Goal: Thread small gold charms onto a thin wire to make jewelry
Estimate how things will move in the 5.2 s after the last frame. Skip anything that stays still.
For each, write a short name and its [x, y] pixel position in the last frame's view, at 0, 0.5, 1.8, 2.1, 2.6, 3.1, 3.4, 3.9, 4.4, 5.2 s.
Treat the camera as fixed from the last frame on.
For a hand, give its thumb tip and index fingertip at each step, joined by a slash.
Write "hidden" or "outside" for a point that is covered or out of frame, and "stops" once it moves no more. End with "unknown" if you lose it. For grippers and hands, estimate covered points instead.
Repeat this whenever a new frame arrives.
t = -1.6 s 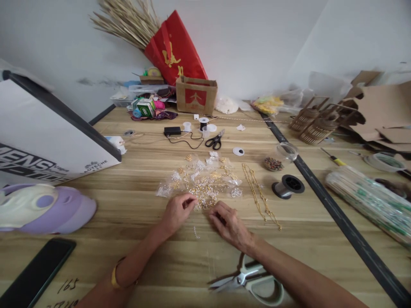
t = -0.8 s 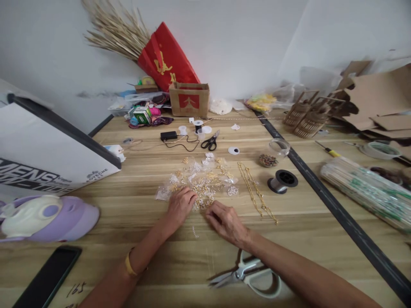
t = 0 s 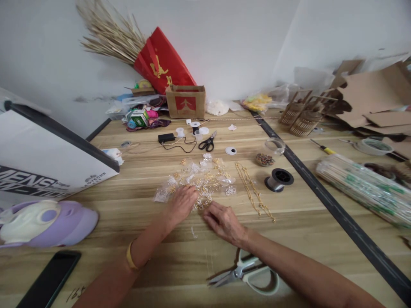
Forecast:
small gold charm: hidden hidden hidden hidden [193, 212] [193, 211] [194, 210] [199, 216] stops
left hand: [194, 197]/[195, 201] [195, 197]/[196, 202] [196, 200]/[194, 206] [192, 202]/[191, 207] [194, 211]/[195, 216] unknown

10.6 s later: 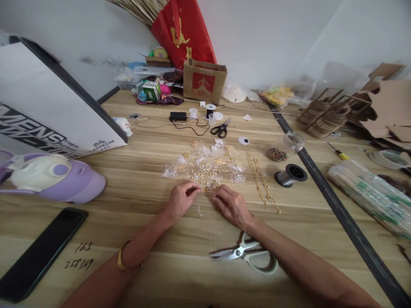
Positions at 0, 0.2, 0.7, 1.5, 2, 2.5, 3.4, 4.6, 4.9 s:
thin wire with gold beads: [209, 195] [210, 193] [216, 191] [214, 192] [218, 190] [221, 192] [212, 199] [228, 195] [228, 195]
left hand: [199, 190]/[201, 191] [200, 190]/[201, 191] [202, 193]/[205, 193] [202, 189]/[204, 190] [202, 190]/[205, 191] [203, 191]/[206, 192] [210, 200]/[210, 203] [200, 178]/[201, 181] [205, 179]/[205, 183]
right hand: [216, 198]/[212, 201] [216, 196]/[213, 199] [219, 191]/[218, 194] [217, 194]/[215, 193] [218, 191]/[216, 191] [221, 187]/[220, 187] [213, 200]/[210, 201] [215, 209]/[214, 213] [214, 209]/[212, 212]

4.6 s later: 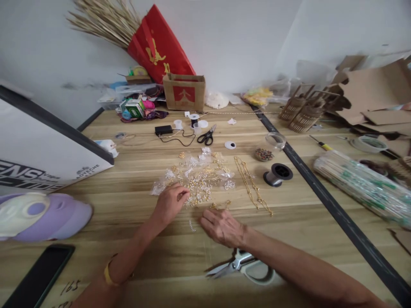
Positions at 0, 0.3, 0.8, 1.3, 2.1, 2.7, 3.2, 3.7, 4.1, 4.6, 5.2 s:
thin wire with gold beads: [217, 206] [217, 206] [207, 200] [214, 201] [204, 208] [201, 211] stops
left hand: [188, 193]/[190, 195] [194, 192]/[194, 196] [195, 193]/[193, 197] [195, 192]/[194, 198] [198, 212]/[197, 211] [198, 214]/[198, 212] [198, 212]/[199, 211] [198, 212]/[198, 211] [199, 213]/[199, 212] stops
right hand: [205, 223]/[205, 228] [204, 224]/[203, 227] [209, 202]/[208, 205] [212, 194]/[213, 197] [207, 209]/[205, 210] [205, 214]/[203, 216] stops

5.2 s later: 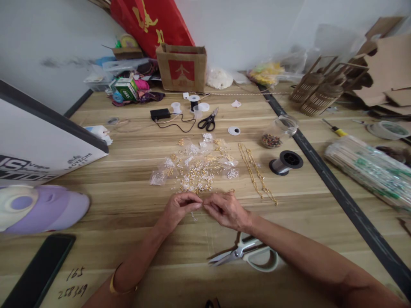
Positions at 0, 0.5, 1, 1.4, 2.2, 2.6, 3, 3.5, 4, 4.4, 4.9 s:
thin wire with gold beads: [203, 204] [202, 205] [203, 204] [204, 203] [204, 202] [204, 202] [204, 202] [202, 199] [203, 201] [203, 198] [220, 196]
left hand: [202, 206]/[201, 204] [202, 207]/[201, 205] [201, 206]/[201, 206] [202, 203]/[200, 206] [202, 201]/[199, 206] [203, 202]/[201, 206] [202, 200]/[201, 205] [195, 194]/[196, 188] [202, 201]/[203, 203] [200, 202]/[201, 205] [198, 203]/[198, 207]
right hand: [206, 207]/[206, 208] [206, 208]/[205, 209] [206, 207]/[205, 208] [206, 206]/[205, 207] [206, 205]/[204, 205] [205, 206]/[202, 205] [207, 204]/[203, 205] [207, 203]/[204, 205] [207, 204]/[204, 205] [209, 200]/[207, 199] [227, 178]/[218, 186]

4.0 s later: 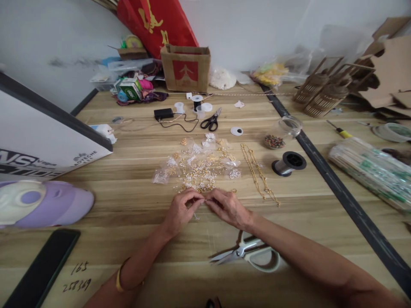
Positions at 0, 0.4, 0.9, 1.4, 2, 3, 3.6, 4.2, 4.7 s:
thin wire with gold beads: [205, 200] [205, 197] [222, 195] [203, 208] [203, 203] [206, 197] stops
left hand: [204, 200]/[205, 202] [202, 200]/[203, 204] [200, 201]/[200, 206] [201, 204]/[201, 208] [201, 202]/[201, 207] [205, 181]/[205, 184] [203, 179]/[204, 185] [203, 195]/[201, 198] [205, 200]/[200, 202]
right hand: [209, 203]/[206, 204] [211, 199]/[209, 198] [229, 178]/[221, 185] [204, 213]/[202, 206] [207, 205]/[204, 206] [208, 203]/[205, 205] [209, 203]/[205, 205] [211, 201]/[208, 204] [211, 201]/[209, 205]

